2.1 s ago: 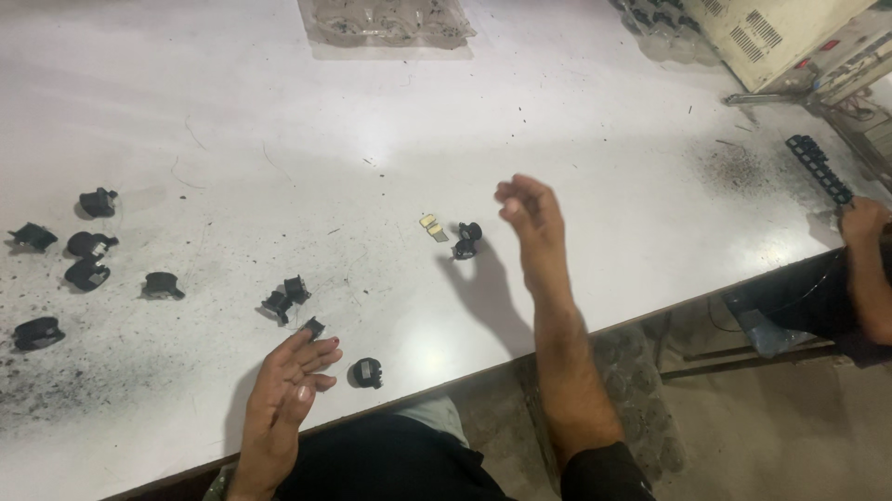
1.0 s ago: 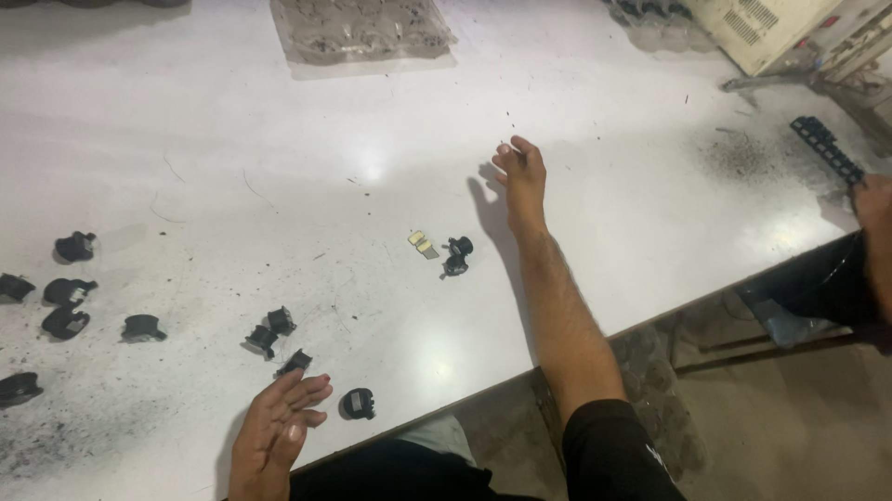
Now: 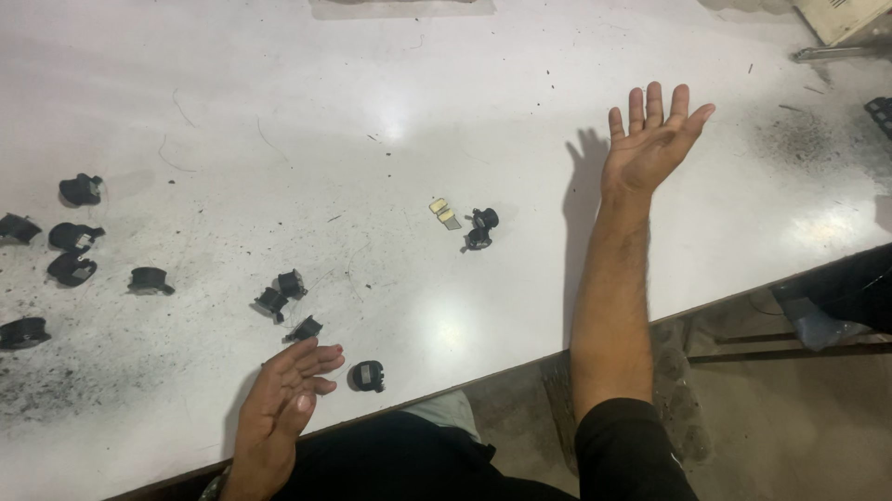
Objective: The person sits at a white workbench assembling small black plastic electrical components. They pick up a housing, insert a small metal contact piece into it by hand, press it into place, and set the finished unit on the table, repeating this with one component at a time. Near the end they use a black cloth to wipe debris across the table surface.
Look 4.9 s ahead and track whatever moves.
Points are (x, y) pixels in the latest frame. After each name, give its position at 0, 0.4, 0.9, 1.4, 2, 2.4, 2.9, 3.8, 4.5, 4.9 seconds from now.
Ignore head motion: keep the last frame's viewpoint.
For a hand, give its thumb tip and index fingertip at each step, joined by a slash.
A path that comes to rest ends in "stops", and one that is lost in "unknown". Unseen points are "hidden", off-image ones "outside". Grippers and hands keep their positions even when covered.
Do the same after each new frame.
black cloth: hidden outside outside outside outside outside (339, 198) (378, 231) (366, 245) (367, 252)
left hand: (311, 387)/(313, 341) (336, 375)/(337, 330) (298, 372)/(307, 320) outside outside outside (381, 279)/(344, 195) (348, 337)/(339, 233) (345, 346)/(343, 240) (353, 348)/(345, 245)
right hand: (722, 99)/(691, 69) (661, 88)/(634, 73) (618, 101)/(586, 95) (538, 137)/(535, 143) (550, 154)/(553, 162) (522, 133)/(510, 123) (379, 207)/(350, 207) (449, 182)/(407, 196) (419, 223)/(375, 233) (416, 234)/(369, 241)

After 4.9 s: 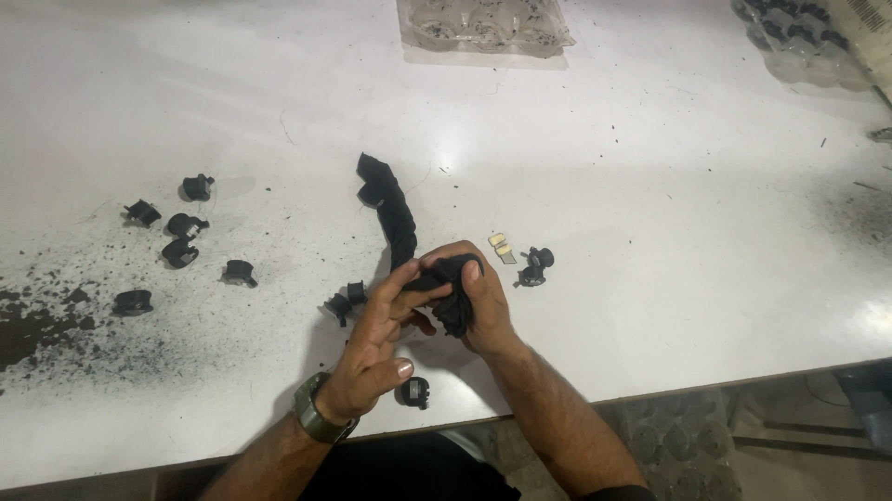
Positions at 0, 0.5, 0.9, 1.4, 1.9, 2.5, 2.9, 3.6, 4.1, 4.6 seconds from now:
black cloth: (429, 274) (410, 249) stops
left hand: (407, 362)/(410, 265) (443, 340)/(412, 257) (467, 354)/(440, 269) (481, 347)/(456, 270) (482, 351)/(465, 261) (486, 352)/(467, 258) (487, 352)/(467, 262) (483, 355)/(466, 262) (482, 355)/(465, 268) (484, 351)/(467, 274)
right hand: (478, 264)/(432, 264) (434, 250)/(420, 244) (444, 228)/(411, 241) (444, 215)/(429, 224) (441, 214)/(427, 226) (442, 216)/(425, 227) (442, 218)/(425, 227) (444, 223)/(426, 231) stops

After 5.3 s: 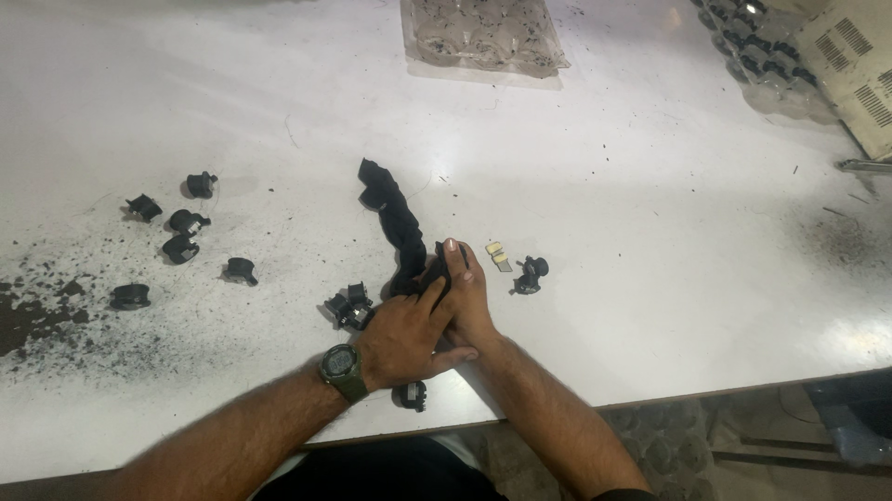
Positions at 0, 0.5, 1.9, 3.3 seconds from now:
black cloth: (413, 257) (413, 248) (423, 240) (424, 240)
left hand: (480, 357)/(464, 278) (488, 354)/(478, 275) (485, 329)/(486, 252) (472, 311)/(455, 224)
right hand: (450, 229)/(430, 240) (461, 238)/(445, 244) (490, 223)/(454, 228) (488, 219)/(456, 211)

